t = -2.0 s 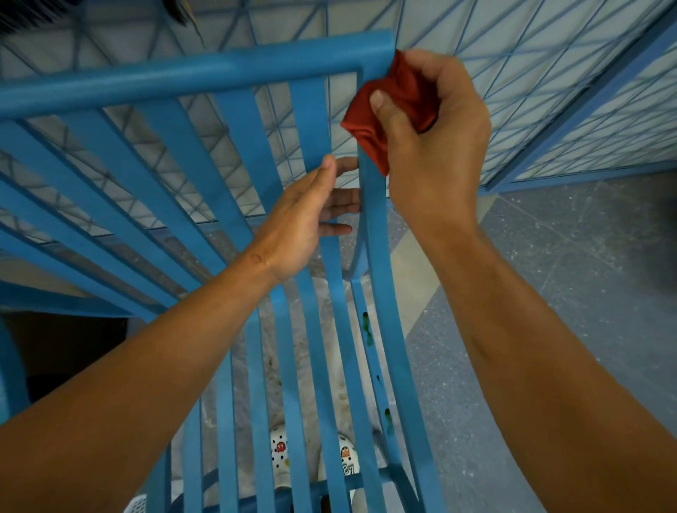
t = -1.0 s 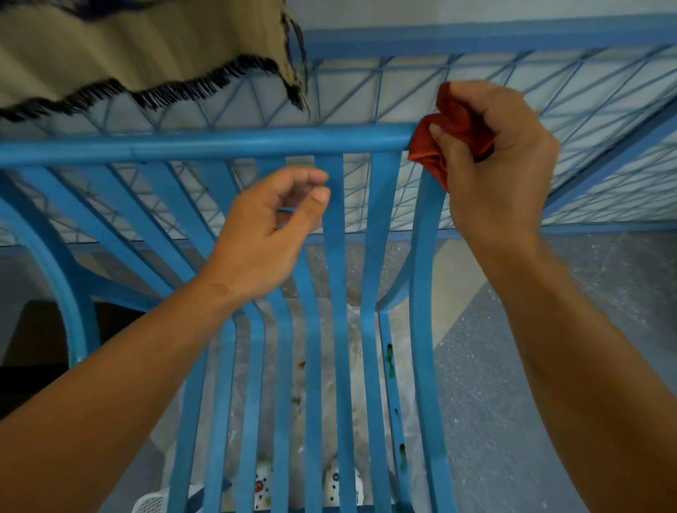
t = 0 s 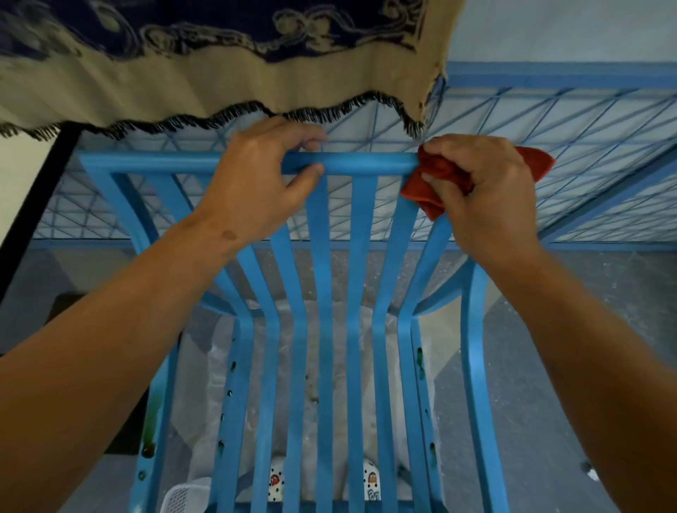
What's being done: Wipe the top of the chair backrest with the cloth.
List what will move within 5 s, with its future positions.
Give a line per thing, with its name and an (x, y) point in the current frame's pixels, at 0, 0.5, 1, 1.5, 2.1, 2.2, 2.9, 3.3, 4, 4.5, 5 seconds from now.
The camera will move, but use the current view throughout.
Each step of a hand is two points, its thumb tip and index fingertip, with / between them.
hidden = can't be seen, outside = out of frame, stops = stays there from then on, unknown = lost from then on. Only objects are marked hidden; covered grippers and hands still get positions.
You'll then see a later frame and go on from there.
red cloth: (453, 177) (354, 187) (269, 177) (338, 179) (298, 176) (298, 175) (302, 181) (293, 192) (258, 190) (232, 184) (143, 187)
left hand: (318, 161)/(320, 135) (214, 183)/(201, 142) (190, 165)/(189, 146) (185, 156)/(188, 143) (184, 156)/(187, 143) (185, 156)/(187, 143) (186, 156)/(186, 144) (186, 155)/(187, 144) (166, 164)/(172, 148) (78, 186)/(74, 152) (78, 204)/(80, 171)
right hand: (436, 172)/(434, 146) (358, 192)/(344, 151) (245, 179)/(235, 150) (320, 172)/(321, 148) (275, 172)/(277, 145) (275, 170)/(280, 146) (281, 181)/(279, 164) (245, 176)/(255, 174) (227, 144)/(236, 135) (192, 160)/(210, 142) (96, 169)/(82, 143)

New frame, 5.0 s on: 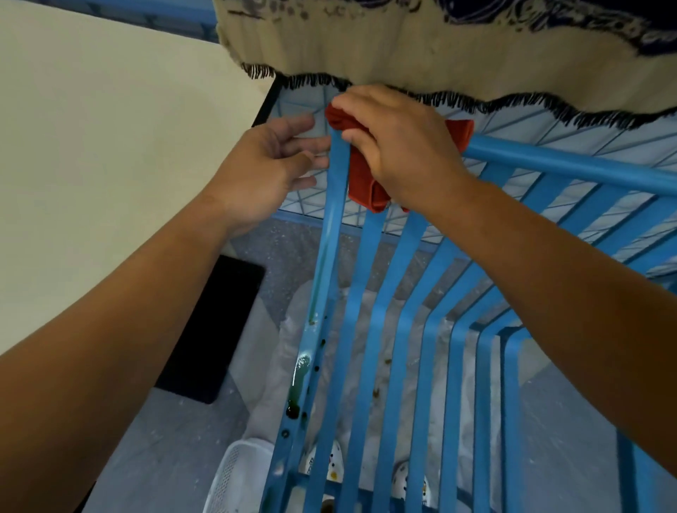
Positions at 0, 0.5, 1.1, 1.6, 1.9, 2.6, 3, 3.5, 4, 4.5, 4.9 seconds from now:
red cloth: (381, 157) (365, 185) (345, 206) (327, 267) (332, 295) (335, 285) (342, 264) (341, 280) (345, 258) (328, 334) (332, 267)
left hand: (309, 160)/(308, 128) (303, 211)/(300, 183) (270, 237)/(321, 253) (239, 249)/(306, 264) (247, 264)/(316, 284) (251, 253)/(317, 276) (256, 231)/(325, 258) (255, 223)/(324, 249) (257, 243)/(323, 271) (250, 278)/(315, 297) (260, 311)/(310, 316)
right hand: (350, 130)/(340, 101) (338, 175)/(332, 169) (331, 184)/(330, 167) (318, 253)/(320, 245) (316, 285)/(313, 272) (325, 271)/(323, 259) (329, 247)/(326, 233) (326, 257)/(324, 249) (330, 233)/(323, 227) (313, 319)/(307, 309) (324, 260)/(325, 235)

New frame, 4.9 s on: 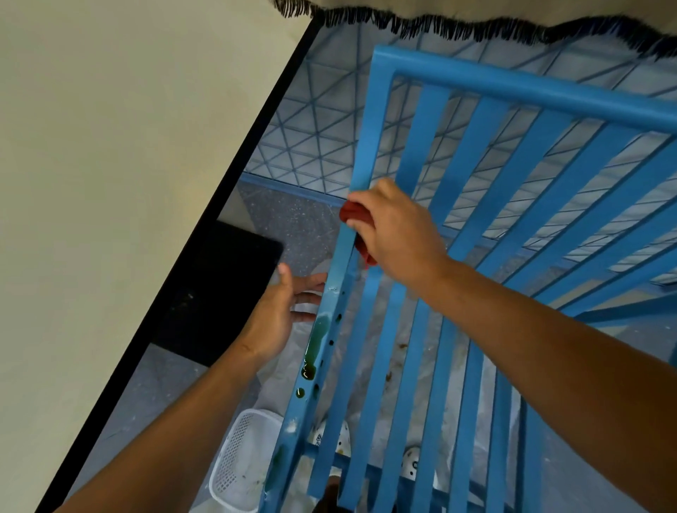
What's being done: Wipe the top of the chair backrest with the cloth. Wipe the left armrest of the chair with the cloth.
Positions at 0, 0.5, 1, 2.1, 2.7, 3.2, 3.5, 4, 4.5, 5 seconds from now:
red cloth: (358, 226) (348, 322) (346, 320) (331, 260) (325, 277) (314, 301) (323, 280) (320, 294) (303, 343) (314, 311)
left hand: (282, 263)/(331, 278) (296, 278)/(327, 292) (303, 287)/(316, 281) (342, 256)/(342, 246) (341, 263)/(327, 253) (335, 276)/(325, 272) (336, 272)/(327, 267) (337, 281)/(322, 275) (322, 328)/(314, 318) (331, 298)/(321, 291)
right hand: (350, 218)/(352, 192) (328, 297)/(324, 284) (331, 291)/(327, 276) (364, 258)/(361, 255) (352, 205)/(356, 219) (340, 232)/(353, 198) (342, 231)/(352, 194) (341, 231)/(354, 196) stops

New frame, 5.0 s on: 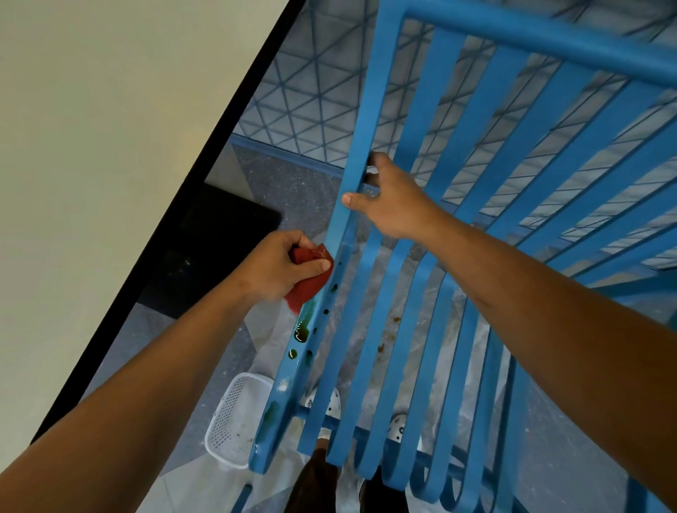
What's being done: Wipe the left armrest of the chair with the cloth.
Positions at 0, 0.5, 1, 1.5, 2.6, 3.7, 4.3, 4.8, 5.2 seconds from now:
red cloth: (309, 275) (320, 245) (302, 291) (301, 302) (307, 289) (288, 333) (295, 327) (298, 321) (280, 358)
left hand: (326, 263)/(317, 256) (341, 227)/(324, 223) (324, 271)/(314, 268) (321, 290)/(309, 282) (327, 271)/(311, 264) (310, 326)/(294, 316) (313, 317)/(298, 307) (318, 310)/(301, 300) (301, 341)/(287, 328)
right hand: (341, 196)/(359, 158) (342, 196)/(359, 156) (342, 196)/(357, 160) (342, 196)/(356, 160) (343, 197)/(355, 163) (344, 195)/(356, 163) (344, 198)/(359, 161) (326, 298)/(336, 262) (332, 344)/(331, 311)

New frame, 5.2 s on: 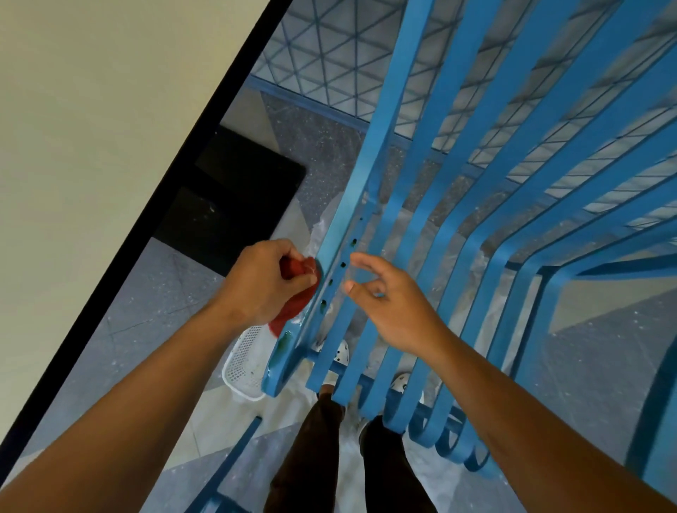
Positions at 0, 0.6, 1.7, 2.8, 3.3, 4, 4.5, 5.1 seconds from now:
red cloth: (296, 291) (354, 250) (301, 309) (295, 319) (285, 340) (314, 288) (298, 316) (304, 289)
left hand: (317, 277)/(305, 263) (344, 224)/(353, 234) (266, 240)/(310, 279) (251, 262)/(301, 301) (250, 265)/(303, 300) (242, 273)/(300, 307) (245, 284)/(296, 313) (246, 272)/(309, 298)
right hand: (347, 282)/(349, 252) (354, 261)/(363, 206) (299, 318)/(299, 294) (297, 327)/(288, 304) (287, 353)/(283, 327) (316, 301)/(307, 274) (278, 326)/(287, 306) (295, 293)/(291, 271)

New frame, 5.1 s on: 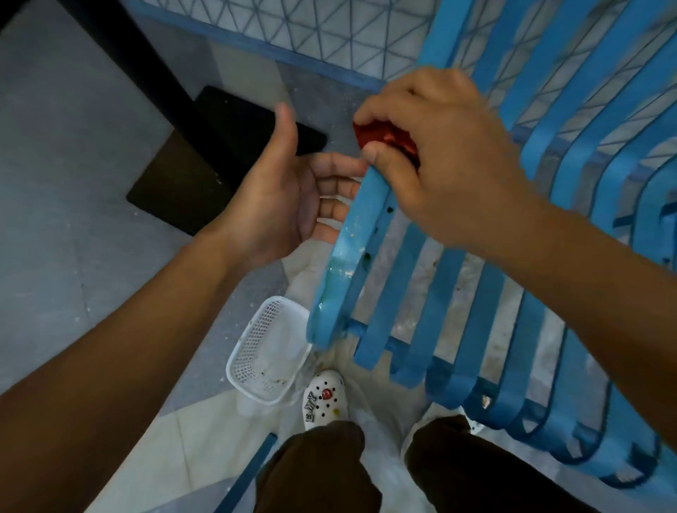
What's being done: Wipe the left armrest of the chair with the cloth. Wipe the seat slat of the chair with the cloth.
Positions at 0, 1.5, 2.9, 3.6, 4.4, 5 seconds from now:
red cloth: (386, 140) (327, 313) (327, 304) (325, 348) (322, 362) (328, 379)
left hand: (288, 116)/(379, 185) (222, 235)/(329, 289) (267, 287)/(327, 312) (252, 289)/(316, 317) (269, 302)/(317, 318) (303, 356)/(322, 346)
right hand: (373, 143)/(364, 111) (316, 339)/(308, 321) (317, 316)/(319, 272) (307, 354)/(322, 307) (308, 361)/(325, 338) (311, 370)/(328, 348)

